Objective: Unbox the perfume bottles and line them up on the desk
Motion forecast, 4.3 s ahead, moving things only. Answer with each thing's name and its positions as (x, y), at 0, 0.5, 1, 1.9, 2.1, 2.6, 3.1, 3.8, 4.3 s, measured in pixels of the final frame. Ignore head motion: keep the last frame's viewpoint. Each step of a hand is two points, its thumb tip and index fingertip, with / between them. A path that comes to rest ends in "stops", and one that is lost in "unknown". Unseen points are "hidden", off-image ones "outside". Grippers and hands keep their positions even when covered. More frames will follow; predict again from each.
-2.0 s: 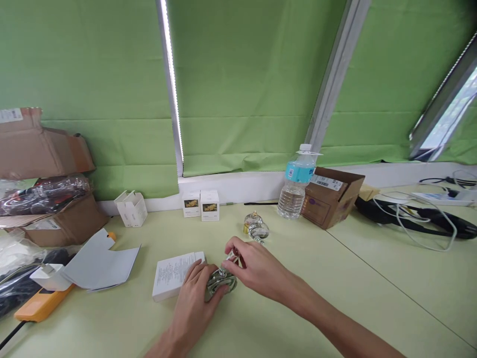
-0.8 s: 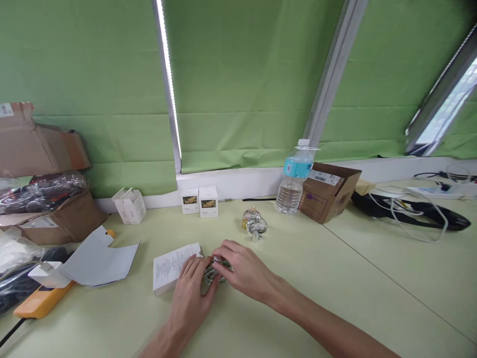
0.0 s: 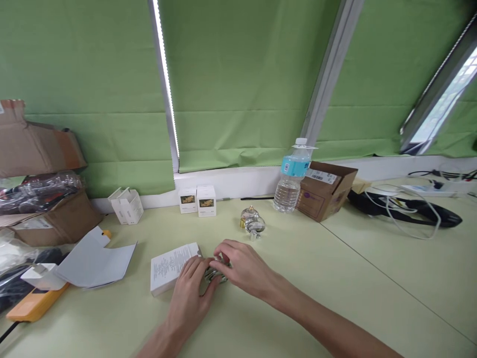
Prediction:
glass perfume bottle with silver neck: (215, 272) (215, 275) (214, 275) (219, 272) (218, 273) (218, 271) (241, 247) (258, 237) (257, 237)
silver perfume cap: hidden hidden hidden (238, 278) (238, 278) (238, 278) (238, 278) (238, 278) (239, 265)
left hand: (216, 276)/(219, 265) (216, 278)/(218, 266) (216, 278)/(217, 265) (217, 280)/(217, 265) (217, 279)/(216, 264) (216, 279)/(216, 260) (213, 279)/(214, 261) (215, 282)/(219, 270) (216, 282)/(222, 275)
right hand: (213, 263)/(216, 262) (215, 262)/(215, 269) (215, 264)/(215, 269) (253, 279)/(247, 281) (254, 280)/(250, 282) (227, 273)/(221, 262) (247, 249)/(253, 249) (265, 232)/(267, 235) (244, 273)/(242, 273)

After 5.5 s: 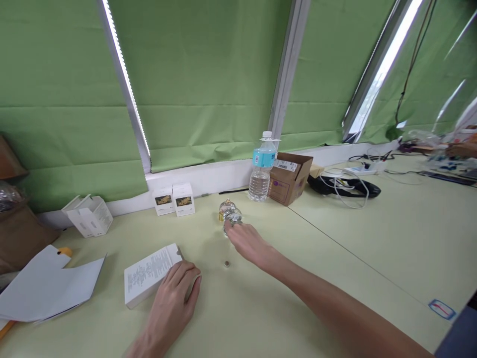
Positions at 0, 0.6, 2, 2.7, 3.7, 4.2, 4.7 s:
white perfume box: (151, 273) (151, 273) (165, 265) (183, 265) (163, 291) stops
white folded paper insert: hidden hidden hidden hidden (207, 247) (98, 246) (68, 280)
left hand: (197, 282)/(203, 279) (198, 280)/(203, 280) (165, 281)/(159, 248) (181, 289)/(181, 259) (183, 272)/(191, 242) (82, 238)/(86, 238) (49, 265)/(45, 274)
right hand: (244, 237)/(229, 230) (243, 259)/(239, 266) (214, 262)/(210, 261) (203, 250)/(208, 259) (216, 215)/(212, 222) (205, 232)/(200, 241) (202, 241)/(200, 251)

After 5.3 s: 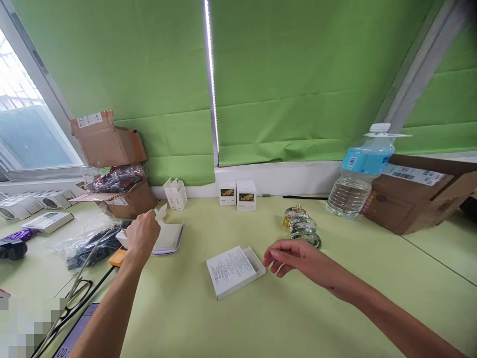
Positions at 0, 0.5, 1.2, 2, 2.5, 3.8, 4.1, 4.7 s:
white perfume box: (233, 271) (233, 271) (245, 248) (194, 193) (187, 192) stops
white perfume box: (246, 196) (246, 196) (246, 196) (246, 196) (246, 196) (253, 221) (259, 249) (261, 257)
left hand: (151, 224)/(155, 222) (161, 220)/(156, 217) (236, 254)/(234, 242) (197, 202)/(193, 201) (199, 201)/(196, 202) (253, 223)/(255, 218) (273, 258)/(257, 231) (272, 278)/(257, 247)
right hand: (272, 251)/(268, 264) (270, 253)/(266, 266) (267, 254)/(256, 257) (258, 261)/(252, 267) (258, 261)/(252, 266) (264, 252)/(259, 250) (280, 245)/(259, 236) (268, 250)/(260, 256)

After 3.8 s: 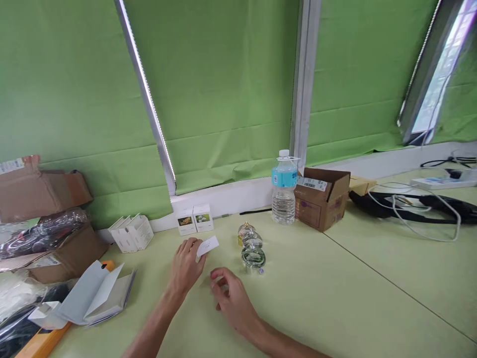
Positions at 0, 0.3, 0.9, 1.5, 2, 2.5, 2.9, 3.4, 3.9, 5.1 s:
white perfume box: (204, 249) (203, 282) (203, 291) (210, 299) (206, 288) (200, 291) (199, 292) (198, 294) (200, 300) (200, 305)
left hand: (203, 252)/(205, 245) (214, 288)/(202, 262) (215, 312)/(203, 279) (227, 315)/(213, 290) (214, 306)/(205, 278) (216, 309)/(206, 288) (219, 312)/(206, 289) (219, 315)/(209, 287) (220, 327)/(212, 289) (223, 337)/(215, 289)
right hand: (213, 282)/(210, 280) (216, 274)/(204, 267) (207, 282)/(202, 291) (223, 298)/(218, 298) (227, 280)/(220, 258) (214, 281)/(209, 285) (222, 301)/(222, 309) (219, 295)/(214, 289) (219, 309)/(221, 307) (219, 312)/(217, 313)

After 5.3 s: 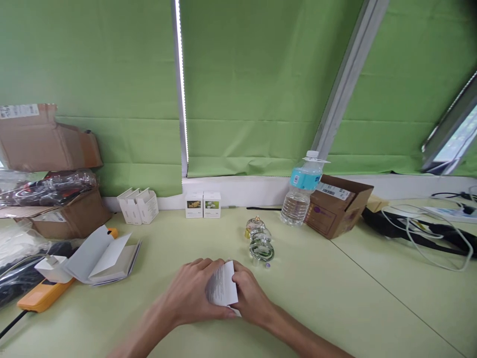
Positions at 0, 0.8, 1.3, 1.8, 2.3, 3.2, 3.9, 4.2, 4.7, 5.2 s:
white perfume box: (220, 286) (199, 284) (176, 276) stops
glass perfume bottle with gold neck: hidden (220, 277) (229, 284) (227, 296) (229, 298) (218, 291) (221, 294) (223, 294) (221, 291) (223, 274)
gold perfume cap: hidden (238, 267) (243, 269) (241, 283) (239, 279) (243, 292) stops
small gold sprayer piece: hidden hidden hidden hidden hidden (219, 278) (227, 272) (242, 258) (260, 284) (278, 278)
left hand: (234, 320)/(229, 274) (208, 306)/(210, 264) (233, 312)/(222, 265) (232, 301)/(231, 303) (233, 305)/(228, 304) (213, 297)/(208, 297) (218, 302)/(213, 301) (218, 303)/(213, 303) (216, 296)/(212, 301) (222, 277)/(222, 267)
right hand: (224, 296)/(223, 298) (235, 272)/(236, 274) (244, 274)/(250, 279) (245, 287)/(250, 296) (235, 286)/(238, 287) (253, 305)/(248, 298) (220, 278)/(224, 286) (236, 259)/(232, 261) (261, 286)/(265, 303) (287, 283)/(284, 291)

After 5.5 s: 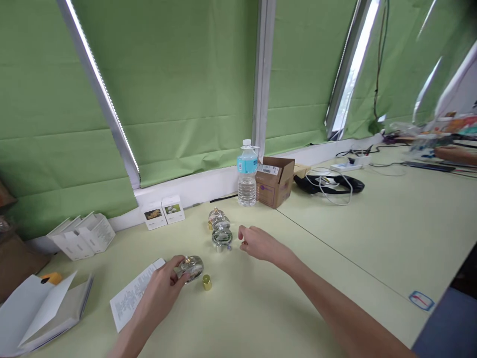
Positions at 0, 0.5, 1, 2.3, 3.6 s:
glass perfume bottle with gold neck: (189, 268) (210, 254) (218, 250) stops
gold perfume cap: (207, 282) (207, 282) (207, 282) (211, 266) (218, 261)
small gold sprayer piece: (242, 241) (236, 244) (234, 249) (222, 262) hidden
left hand: (187, 272)/(188, 263) (210, 256)/(210, 246) (211, 255)/(211, 248) (207, 274)/(212, 274) (215, 269)/(211, 256)
right hand: (247, 245)/(242, 242) (235, 248)/(235, 251) (238, 253)/(235, 255) (229, 266)/(227, 271) (235, 261)/(228, 267)

